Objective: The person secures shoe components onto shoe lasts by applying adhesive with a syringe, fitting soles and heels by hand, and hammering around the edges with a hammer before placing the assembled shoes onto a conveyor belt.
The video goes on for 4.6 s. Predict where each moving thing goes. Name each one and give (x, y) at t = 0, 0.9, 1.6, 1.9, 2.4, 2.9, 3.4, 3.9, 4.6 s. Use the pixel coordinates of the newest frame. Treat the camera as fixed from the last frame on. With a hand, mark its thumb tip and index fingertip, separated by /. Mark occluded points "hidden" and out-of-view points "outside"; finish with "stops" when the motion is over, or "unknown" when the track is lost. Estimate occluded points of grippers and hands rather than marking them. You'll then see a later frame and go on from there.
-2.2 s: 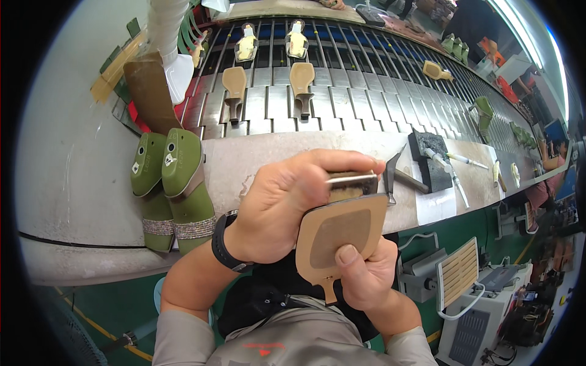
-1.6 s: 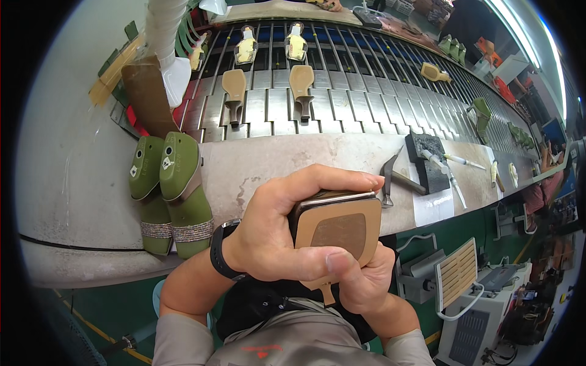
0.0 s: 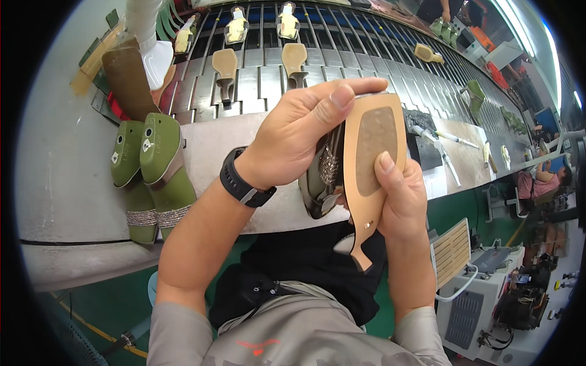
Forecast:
green shoe last with rhinestone sandal upper: (325, 172) (327, 172) (278, 184) (269, 182) (280, 166) (304, 158) (314, 148) (326, 136) (292, 182)
tan sole with metallic heel: (371, 174) (343, 220) (268, 229) (253, 224) (258, 205) (344, 156) (299, 143) (302, 145) (308, 194)
left hand: (345, 81)/(378, 82) (321, 194)/(343, 146) (243, 181)/(227, 172) (228, 173)/(234, 157) (245, 113)/(249, 123) (335, 52)/(346, 61) (300, 44)/(321, 51) (294, 56)/(319, 56) (256, 107)/(288, 125)
right hand: (383, 149)/(353, 149) (367, 211)/(349, 214) (274, 250)/(282, 238) (269, 237)/(283, 231) (274, 209)/(296, 220) (354, 152)/(330, 162) (309, 157)/(306, 180) (314, 167)/(330, 173) (344, 236)/(341, 220)

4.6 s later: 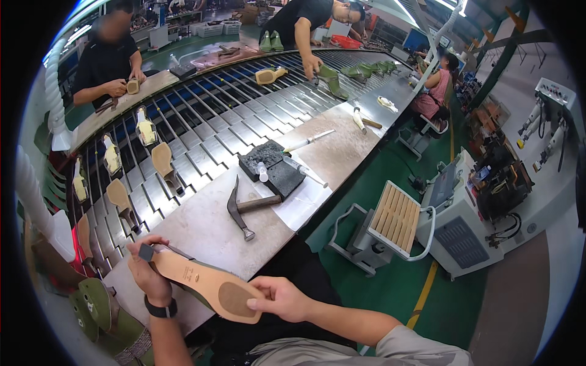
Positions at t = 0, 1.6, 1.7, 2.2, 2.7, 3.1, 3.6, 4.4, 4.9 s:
green shoe last with rhinestone sandal upper: (188, 279) (181, 300) (187, 298) (197, 285) (201, 285) (201, 286) (200, 287) (195, 283) (174, 288)
tan sole with metallic heel: (201, 282) (190, 296) (195, 293) (212, 275) (219, 277) (218, 277) (219, 277) (194, 265) (187, 305)
left hand: (130, 244)/(161, 240) (151, 248)/(179, 247) (164, 243)/(176, 243) (165, 214)/(188, 222) (173, 215)/(191, 222) (173, 214)/(191, 220) (172, 215)/(190, 221) (168, 255)/(151, 241) (204, 322)/(165, 292)
right hand: (250, 294)/(245, 283) (191, 274)/(172, 264) (182, 263)/(170, 256) (185, 245)/(199, 233) (193, 252)/(200, 232) (193, 260)/(198, 245) (199, 263)/(201, 250) (184, 269)/(188, 246) (193, 301)/(171, 277)

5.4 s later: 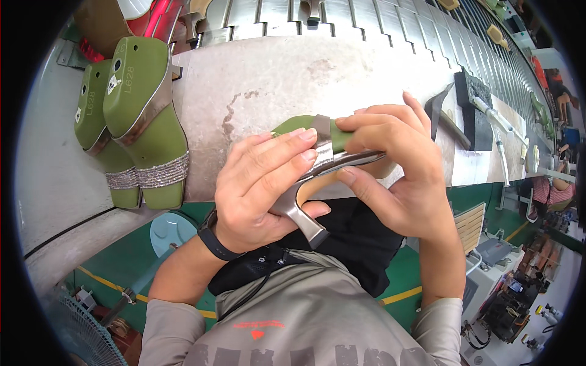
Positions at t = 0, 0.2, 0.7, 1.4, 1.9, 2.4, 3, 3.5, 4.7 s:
green shoe last with rhinestone sandal upper: (320, 137) (319, 139) (319, 138) (336, 139) (355, 140) (361, 130) (375, 145) (373, 145) (371, 148)
tan sole with metallic heel: (325, 180) (323, 184) (321, 185) (338, 182) (349, 175) (375, 146) (387, 156) (388, 147) (382, 159)
cobbler's hammer: (440, 112) (440, 112) (440, 112) (440, 112) (440, 112) (430, 116) (426, 208) (454, 179) (386, 238)
left hand: (328, 211)/(311, 148) (329, 212)/(313, 152) (328, 211)/(317, 155) (332, 225)/(328, 158) (344, 171)/(331, 157) (375, 147)/(379, 74) (370, 170)/(410, 97) (363, 177)/(402, 97) (360, 171)/(401, 90)
right hand: (348, 173)/(354, 149) (351, 172)/(369, 164) (350, 172)/(371, 166) (364, 171)/(377, 108) (365, 167)/(370, 107) (441, 124)/(439, 100) (405, 192)/(423, 161) (423, 169)/(435, 145) (355, 213)/(381, 189)

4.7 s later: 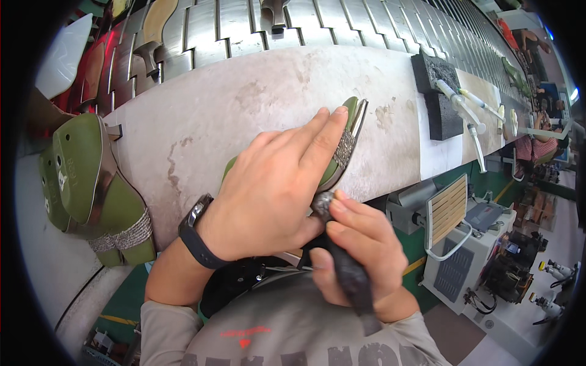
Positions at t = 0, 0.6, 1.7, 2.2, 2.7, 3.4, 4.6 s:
green shoe last with rhinestone sandal upper: (320, 174) (293, 178) (309, 150) (358, 217) (291, 248) (250, 190) (257, 187)
tan sole with metallic heel: (333, 183) (304, 204) (324, 164) (391, 221) (370, 291) (294, 197) (297, 188)
cobbler's hammer: (348, 265) (331, 273) (398, 104) (492, 277) (498, 319) (365, 263) (372, 281)
left hand: (315, 195)/(343, 104) (284, 170)/(292, 138) (319, 172)/(320, 88) (398, 231)/(477, 112) (372, 250)/(461, 221) (290, 232)/(280, 226) (291, 234)/(291, 227)
right hand: (314, 243)/(334, 220) (297, 257)/(309, 236) (375, 83)/(368, 83) (482, 312)/(511, 261) outside/(493, 304) (343, 263)/(341, 245) (339, 282)/(341, 237)

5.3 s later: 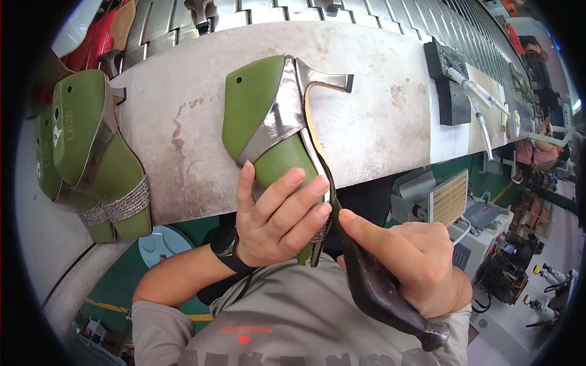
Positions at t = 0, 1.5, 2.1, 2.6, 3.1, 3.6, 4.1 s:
green shoe last with rhinestone sandal upper: (277, 146) (244, 144) (249, 159) (260, 156) (274, 146) (272, 152) (278, 171)
tan sole with metallic heel: (319, 151) (288, 154) (298, 160) (307, 161) (322, 150) (319, 158) (323, 170)
cobbler's hammer: (375, 284) (387, 217) (400, 228) (397, 239) (370, 299) (388, 239) (403, 156)
left hand: (314, 209)/(321, 202) (312, 219)/(311, 203) (304, 220)/(310, 214) (305, 219)/(308, 210) (320, 227)/(314, 197) (313, 213)/(317, 195) (317, 222)/(320, 208)
right hand: (370, 255)/(350, 206) (345, 225)/(345, 199) (350, 236)/(347, 203) (349, 243)/(343, 214) (340, 281)/(322, 257) (349, 245)/(354, 208) (369, 202)/(357, 172)

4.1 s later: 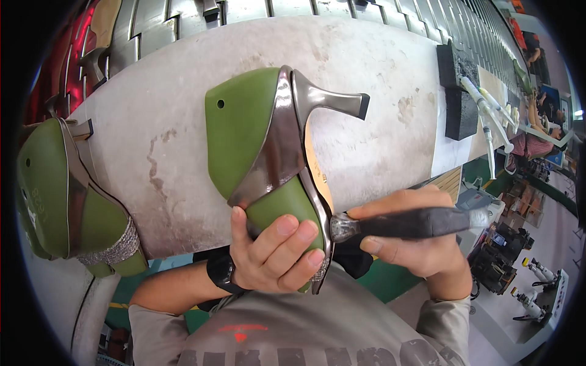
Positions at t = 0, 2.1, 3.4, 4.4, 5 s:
green shoe last with rhinestone sandal upper: (270, 178) (203, 131) (446, 2) stops
tan sole with metallic heel: (319, 178) (238, 158) (424, 18) stops
cobbler's hammer: (412, 222) (398, 130) stops
left hand: (314, 249)/(319, 246) (192, 280)/(177, 220) (310, 212)/(325, 182) unknown
right hand: (369, 243)/(358, 210) (380, 189)/(371, 144) outside outside outside

